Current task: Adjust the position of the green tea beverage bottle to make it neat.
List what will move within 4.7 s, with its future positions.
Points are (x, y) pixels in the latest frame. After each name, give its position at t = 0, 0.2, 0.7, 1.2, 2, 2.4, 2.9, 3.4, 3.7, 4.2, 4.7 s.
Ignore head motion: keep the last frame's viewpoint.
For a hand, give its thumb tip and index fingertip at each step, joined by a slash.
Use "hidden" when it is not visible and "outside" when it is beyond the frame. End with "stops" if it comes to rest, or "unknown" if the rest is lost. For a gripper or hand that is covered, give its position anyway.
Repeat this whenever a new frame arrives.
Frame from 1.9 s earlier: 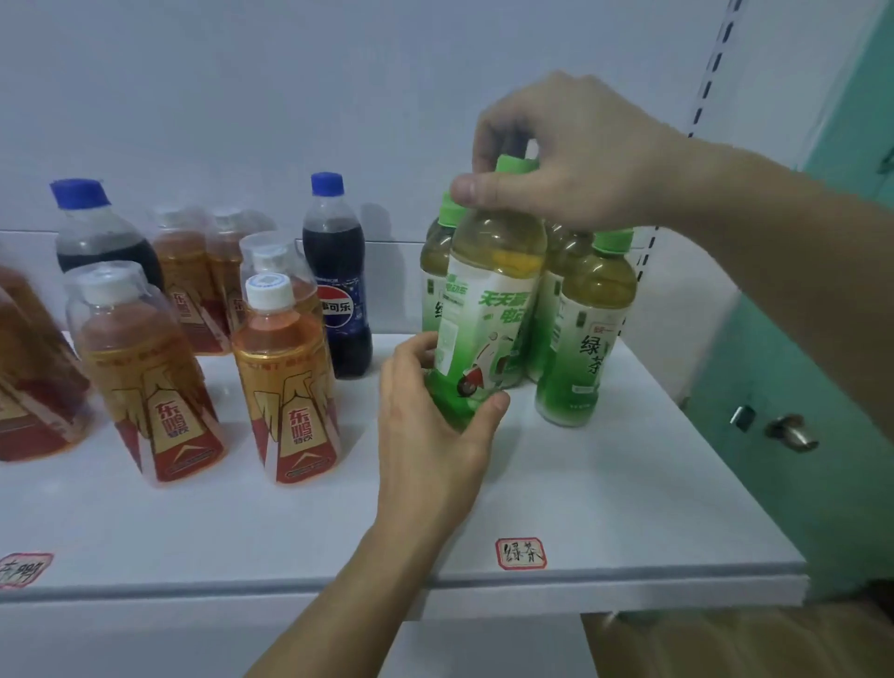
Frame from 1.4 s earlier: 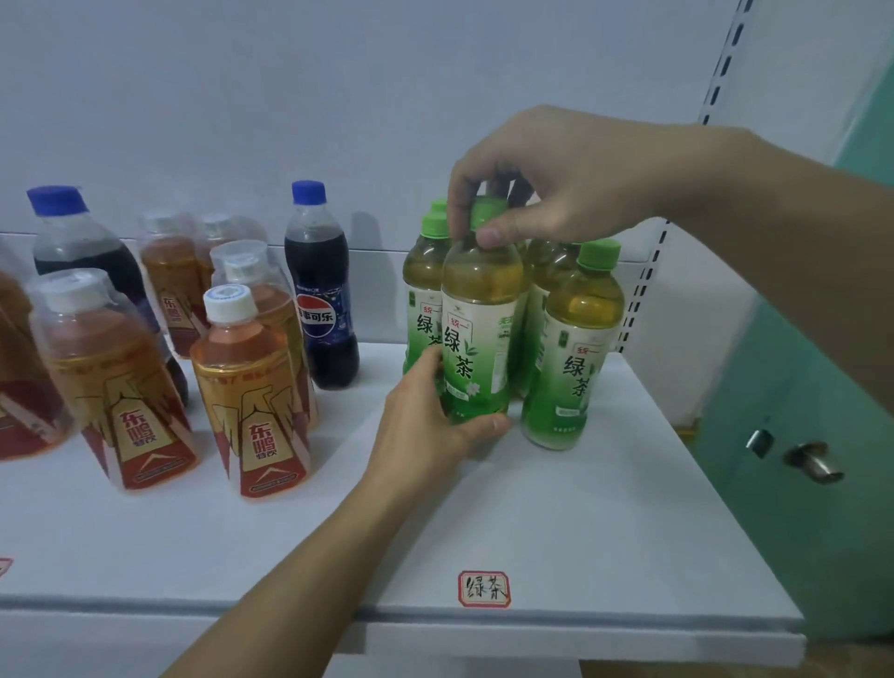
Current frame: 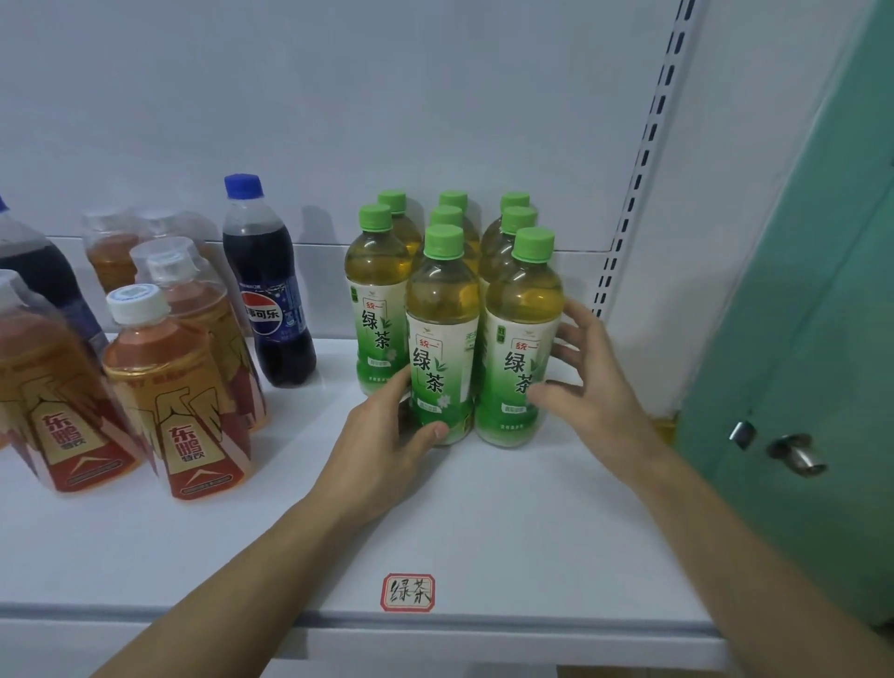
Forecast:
green tea bottle: hidden hidden hidden hidden outside outside outside outside outside (181, 386) (350, 333)
left hand: (438, 426)/(439, 370) (441, 427)/(440, 372) (440, 425)/(438, 374) (446, 437)/(426, 369) outside outside outside outside outside (248, 530)/(243, 387) (391, 420)/(374, 364)
right hand: (523, 396)/(547, 311) (498, 444)/(519, 347) (501, 437)/(516, 360) (518, 452)/(547, 361) outside outside outside outside outside (11, 221)/(164, 242) (307, 238)/(342, 228)

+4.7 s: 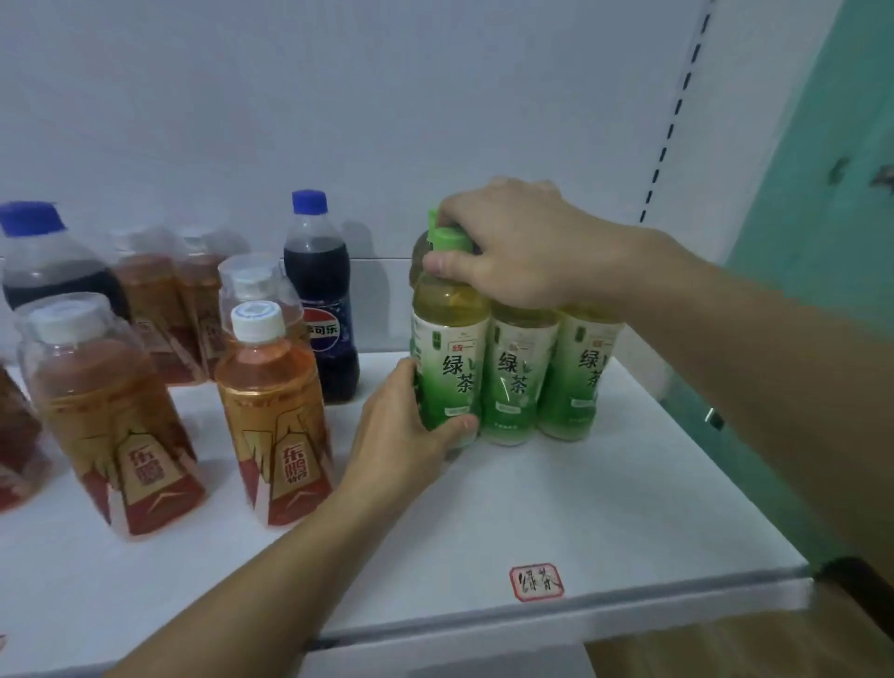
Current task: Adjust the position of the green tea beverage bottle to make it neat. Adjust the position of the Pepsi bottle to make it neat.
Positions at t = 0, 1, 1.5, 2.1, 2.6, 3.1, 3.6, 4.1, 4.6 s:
left hand: (475, 422)/(450, 370) (467, 416)/(439, 367) (464, 415)/(438, 349) (476, 426)/(431, 359) (454, 499)/(426, 473) (19, 630)/(62, 555) outside outside outside
right hand: (418, 249)/(446, 239) (545, 420)/(571, 349) (535, 418)/(563, 354) (541, 429)/(570, 359) (546, 490)/(567, 425) (110, 602)/(113, 529) outside outside (167, 154)/(226, 151)

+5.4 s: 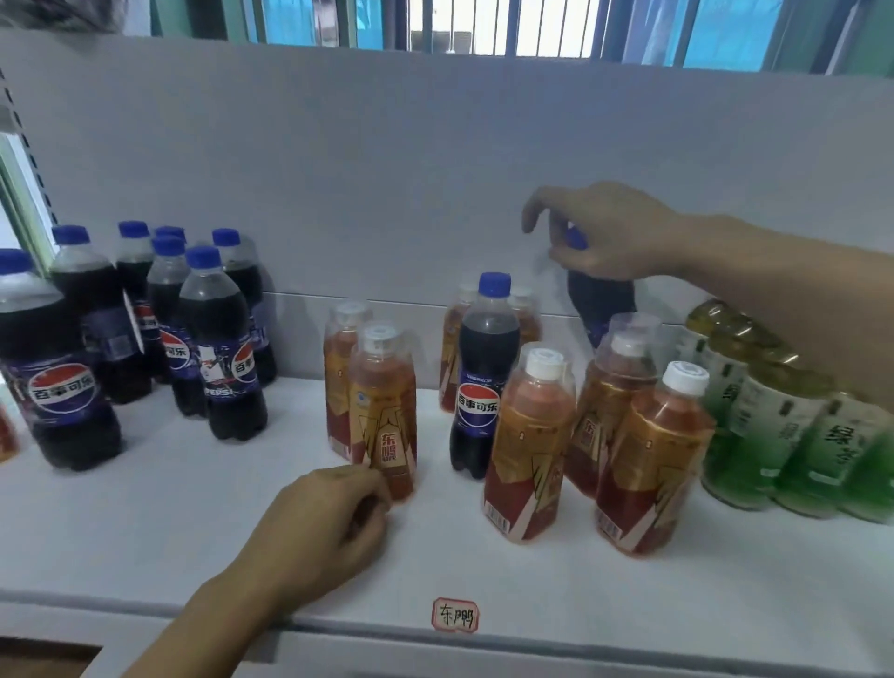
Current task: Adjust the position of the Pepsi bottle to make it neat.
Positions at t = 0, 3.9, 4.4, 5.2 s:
Pepsi bottle: (601, 291) hidden (147, 385) (147, 385)
Pepsi bottle: (483, 377) (91, 375) (64, 395) (117, 477)
left hand: (390, 510)/(386, 520) outside (37, 547)/(38, 550) (468, 516)/(467, 505)
right hand: (548, 255)/(528, 228) outside/(6, 268) outside (630, 373)/(636, 353)

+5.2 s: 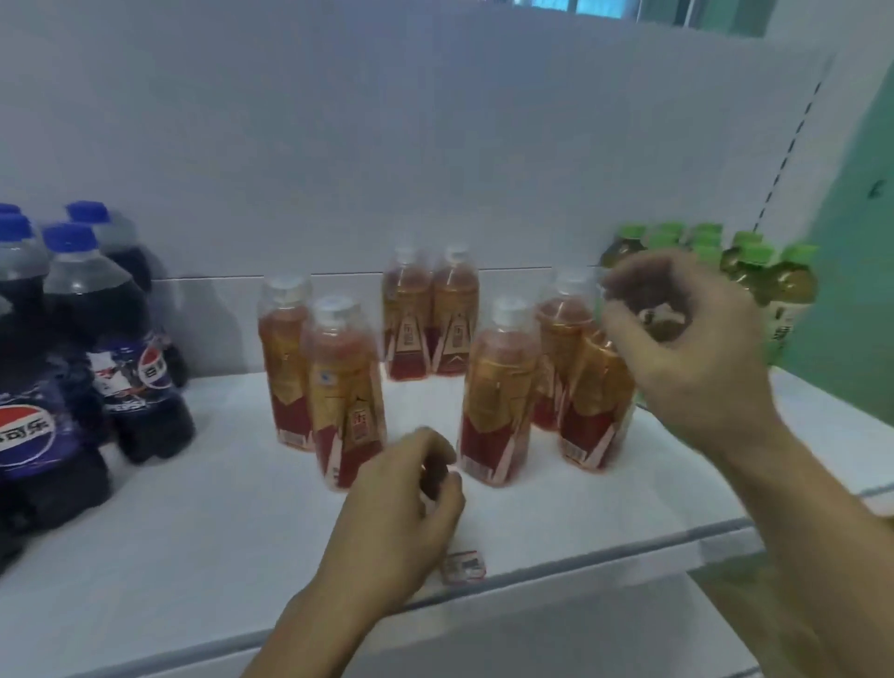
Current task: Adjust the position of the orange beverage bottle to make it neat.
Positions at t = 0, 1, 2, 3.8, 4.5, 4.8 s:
orange drink bottle with clear cup lid: (499, 394) (493, 386) (211, 451) (230, 429) stops
orange drink bottle with clear cup lid: (559, 350) (559, 350) (559, 350) (543, 358) (528, 326) (501, 314)
left hand: (463, 471)/(461, 461) (539, 440)/(481, 390) (164, 561)/(152, 530) (500, 407)/(511, 387) (508, 409)/(514, 390) (510, 403)/(504, 374)
right hand: (602, 304)/(608, 285) (596, 416)/(641, 361) (154, 498)/(237, 390) (540, 318)/(545, 300) (539, 313)/(523, 279) (510, 305)/(492, 257)

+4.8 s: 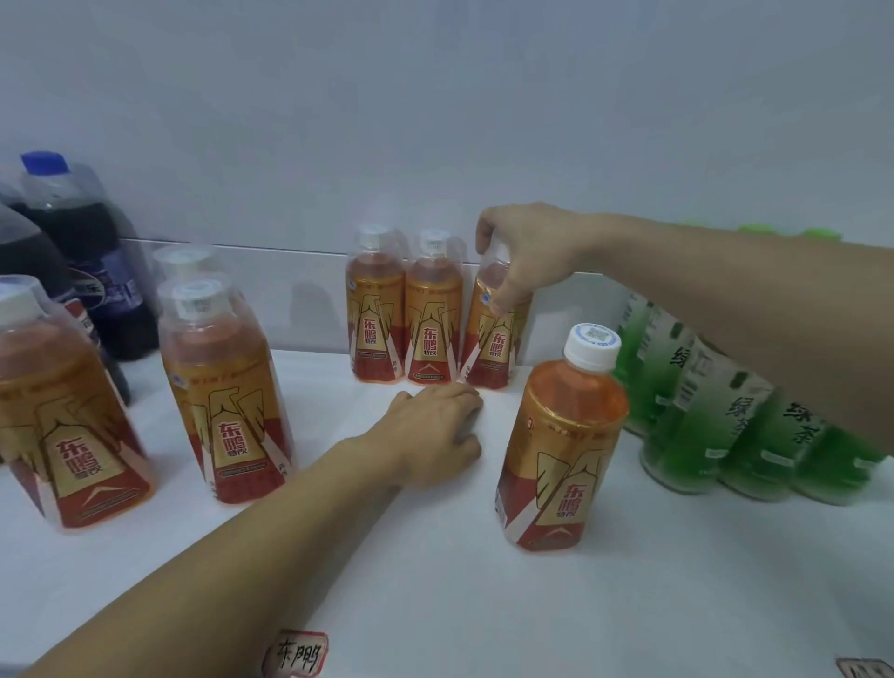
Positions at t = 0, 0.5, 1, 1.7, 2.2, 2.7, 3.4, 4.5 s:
orange drink bottle with white cap: (562, 443) (562, 443) (562, 443) (562, 443) (559, 439) (504, 341) (495, 345) (478, 343)
orange drink bottle with clear cup lid: (492, 322) (489, 318) (490, 317) (475, 258) stops
left hand: (474, 435)/(483, 395) (482, 422)/(486, 387) (480, 423)/(487, 391) (482, 427)/(487, 402) (469, 460)/(481, 424) (503, 419)/(492, 386) (497, 412)/(473, 372) (442, 447)/(412, 390)
right hand: (487, 315)/(482, 250) (477, 301)/(482, 232) (476, 280)/(485, 228) (665, 262)/(619, 268) (539, 481)/(572, 362) (490, 367)/(516, 276) (483, 394)/(512, 314) (462, 399)/(489, 327)

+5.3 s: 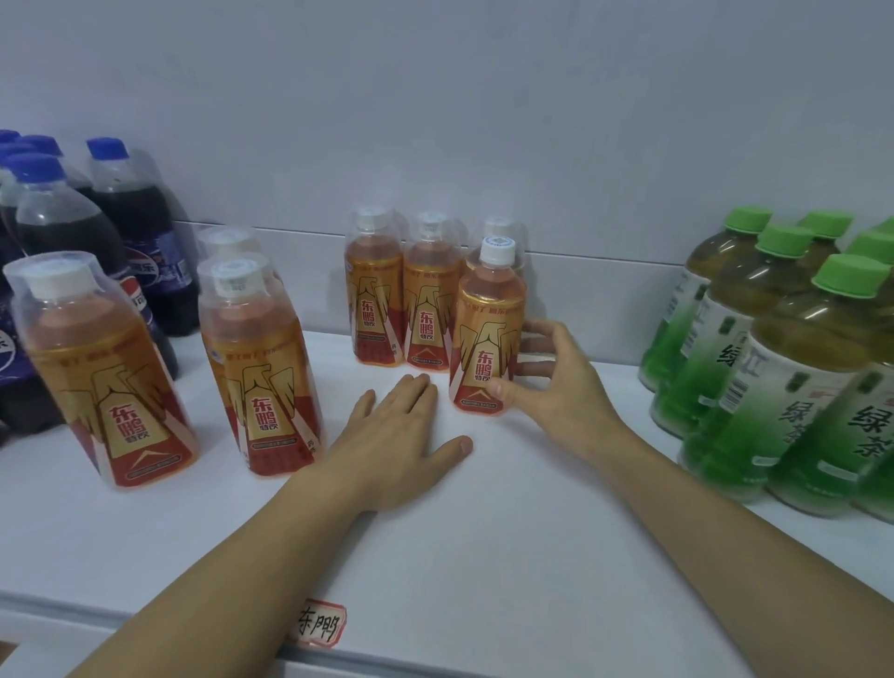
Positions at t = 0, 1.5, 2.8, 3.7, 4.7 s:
orange drink bottle with clear cup lid: (263, 368) (364, 346) (415, 319) stops
orange drink bottle with clear cup lid: (228, 246) (228, 246) (228, 246) (325, 319) (366, 314)
left hand: (466, 436)/(435, 382) (372, 428)/(364, 369) (319, 382)/(316, 350) (336, 350)/(313, 304) (392, 374)/(369, 315)
right hand: (484, 387)/(515, 327) (307, 335)/(361, 269) (517, 327)/(521, 312) (550, 318)/(553, 299) (470, 389)/(499, 306)

